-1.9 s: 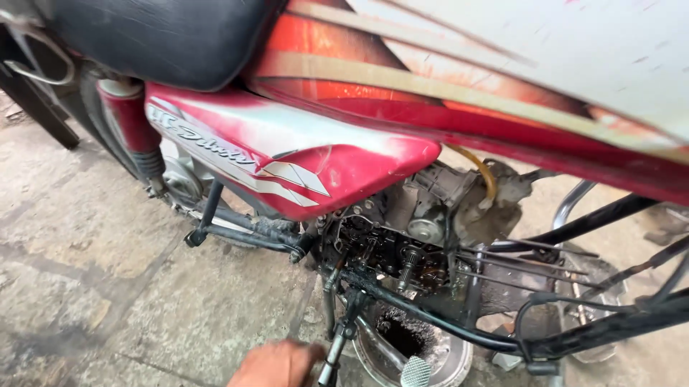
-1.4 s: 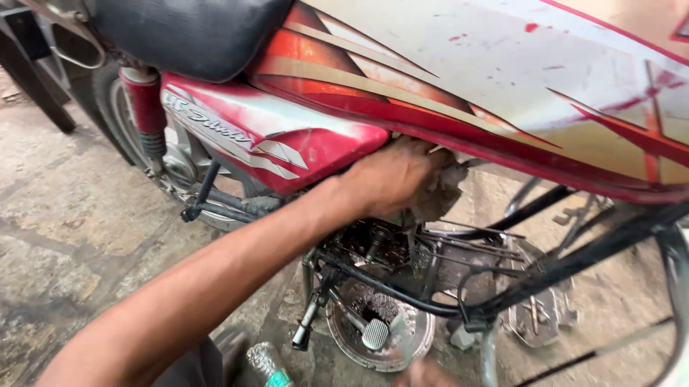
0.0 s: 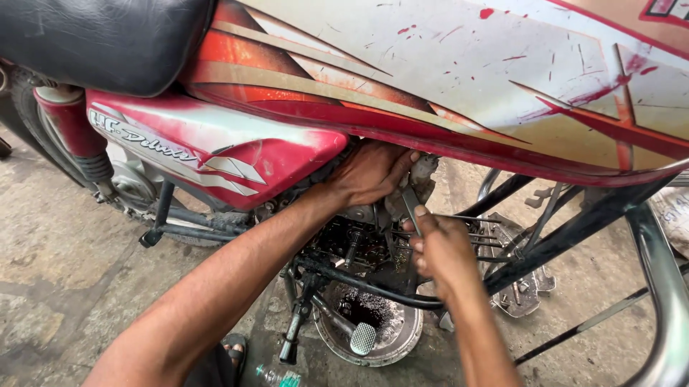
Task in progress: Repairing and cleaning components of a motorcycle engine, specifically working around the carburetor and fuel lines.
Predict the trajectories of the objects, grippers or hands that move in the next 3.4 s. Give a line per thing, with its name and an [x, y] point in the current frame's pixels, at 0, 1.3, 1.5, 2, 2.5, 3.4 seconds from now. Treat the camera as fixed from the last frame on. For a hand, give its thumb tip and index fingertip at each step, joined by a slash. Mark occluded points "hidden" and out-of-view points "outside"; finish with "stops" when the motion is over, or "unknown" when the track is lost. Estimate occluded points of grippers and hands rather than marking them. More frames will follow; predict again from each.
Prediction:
flat metal ring wrench: [412, 206] [412, 204] [420, 195] [423, 196] [423, 199] [427, 177]
left hand: [415, 155]/[414, 146] [415, 149]/[411, 146] [417, 155]/[413, 149] [412, 146]/[413, 144] [417, 142]/[416, 135] [427, 126]/[416, 137]
right hand: [421, 207]/[406, 230] [418, 208]/[406, 224] [424, 202]/[429, 211] [423, 191]/[429, 216] [424, 194]/[427, 220] [429, 170]/[428, 195]

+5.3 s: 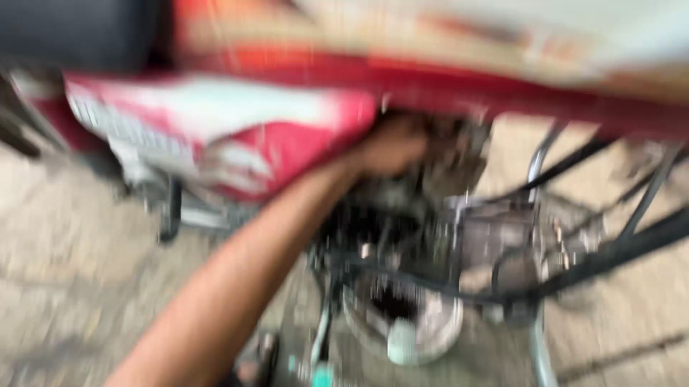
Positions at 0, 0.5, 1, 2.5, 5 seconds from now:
clear plastic bottle with green label: [322, 376] [375, 344] [426, 314] [363, 237] [337, 238]
left hand: [465, 142]/[450, 141] [465, 127]/[460, 123] [435, 111]/[445, 101] [381, 154]/[377, 118] [361, 148]/[356, 130]

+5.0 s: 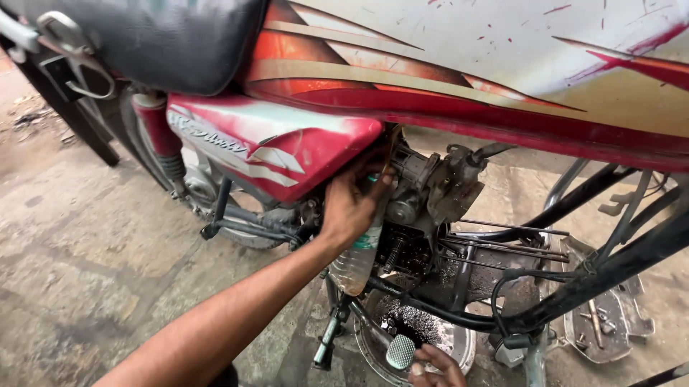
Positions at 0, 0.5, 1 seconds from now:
clear plastic bottle with green label: [358, 243] [378, 227] [366, 238]
left hand: [386, 180]/[383, 166] [402, 186]/[405, 171] [395, 184]/[399, 171]

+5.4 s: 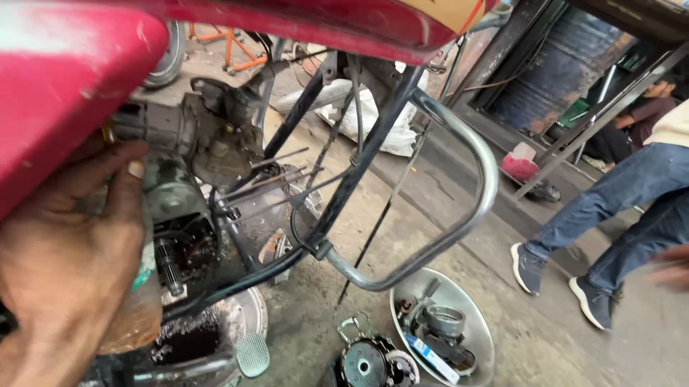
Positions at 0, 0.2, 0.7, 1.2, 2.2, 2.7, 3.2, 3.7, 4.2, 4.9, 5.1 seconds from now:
clear plastic bottle with green label: [136, 282] [139, 280] [120, 283] [126, 276] [124, 285] [121, 333] [132, 308] [130, 307] [163, 300] [186, 317] [154, 309]
round metal oil drain pan: [199, 340] [199, 340] [199, 340] [199, 340] [199, 340] [199, 340] [199, 340] [215, 376] outside stops
yellow fuel hose: [108, 131] [110, 130] [90, 122] [97, 118] [106, 124] [120, 140] [110, 142] [108, 145] [130, 139] hidden hidden
left hand: [141, 170]/[138, 150] [144, 169]/[139, 147] [127, 172]/[128, 157] [132, 170]/[134, 158] [140, 171]/[140, 148] [144, 179]/[148, 152] [144, 187]/[148, 161] [143, 188]/[142, 161] [161, 184]/[161, 157] [158, 198]/[158, 181] [166, 208]/[155, 191]

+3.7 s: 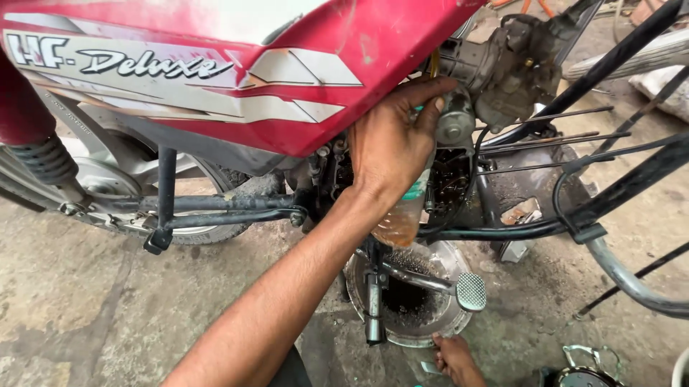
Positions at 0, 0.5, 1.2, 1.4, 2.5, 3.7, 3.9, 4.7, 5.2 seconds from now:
clear plastic bottle with green label: [409, 191] [431, 195] [441, 215] [421, 199] [387, 245] [344, 291] [345, 282] [391, 263] [397, 271]
round metal oil drain pan: [410, 292] [426, 308] stops
yellow fuel hose: [434, 63] [450, 60] hidden hidden [459, 67] [442, 83] [437, 83] [514, 50] [499, 54]
left hand: [445, 102]/[451, 79] [460, 100]/[465, 78] [452, 113]/[453, 101] [453, 123]/[448, 108] [388, 195]/[364, 170] [360, 249]/[338, 219] [362, 234]/[338, 204] [409, 245]/[398, 204] [421, 247]/[407, 206]
right hand: [434, 333]/[439, 346] [505, 295]/[492, 296] [443, 70]/[443, 71] [441, 81]/[445, 82] [445, 110]/[456, 98] [423, 112]/[438, 104] [418, 110]/[432, 104] [525, 108]/[527, 84] [531, 106]/[523, 80]

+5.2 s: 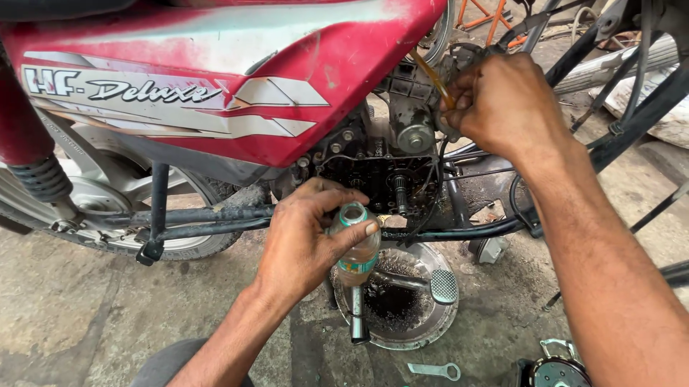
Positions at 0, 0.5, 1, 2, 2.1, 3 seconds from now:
clear plastic bottle with green label: [356, 250] [365, 251] [359, 245] [391, 203] [390, 194] [387, 168]
yellow fuel hose: [434, 77] [432, 75] [426, 81] [423, 79] [418, 80] hidden
left hand: [374, 230]/[363, 199] [389, 237]/[365, 205] [387, 245]/[351, 198] [428, 199]/[398, 154] [429, 197]/[398, 154] [408, 142]/[388, 80]
right hand: [463, 118]/[454, 97] [440, 121]/[446, 101] [420, 125]/[431, 106] [419, 123]/[433, 119] [416, 126]/[429, 122] [414, 106]/[412, 92]

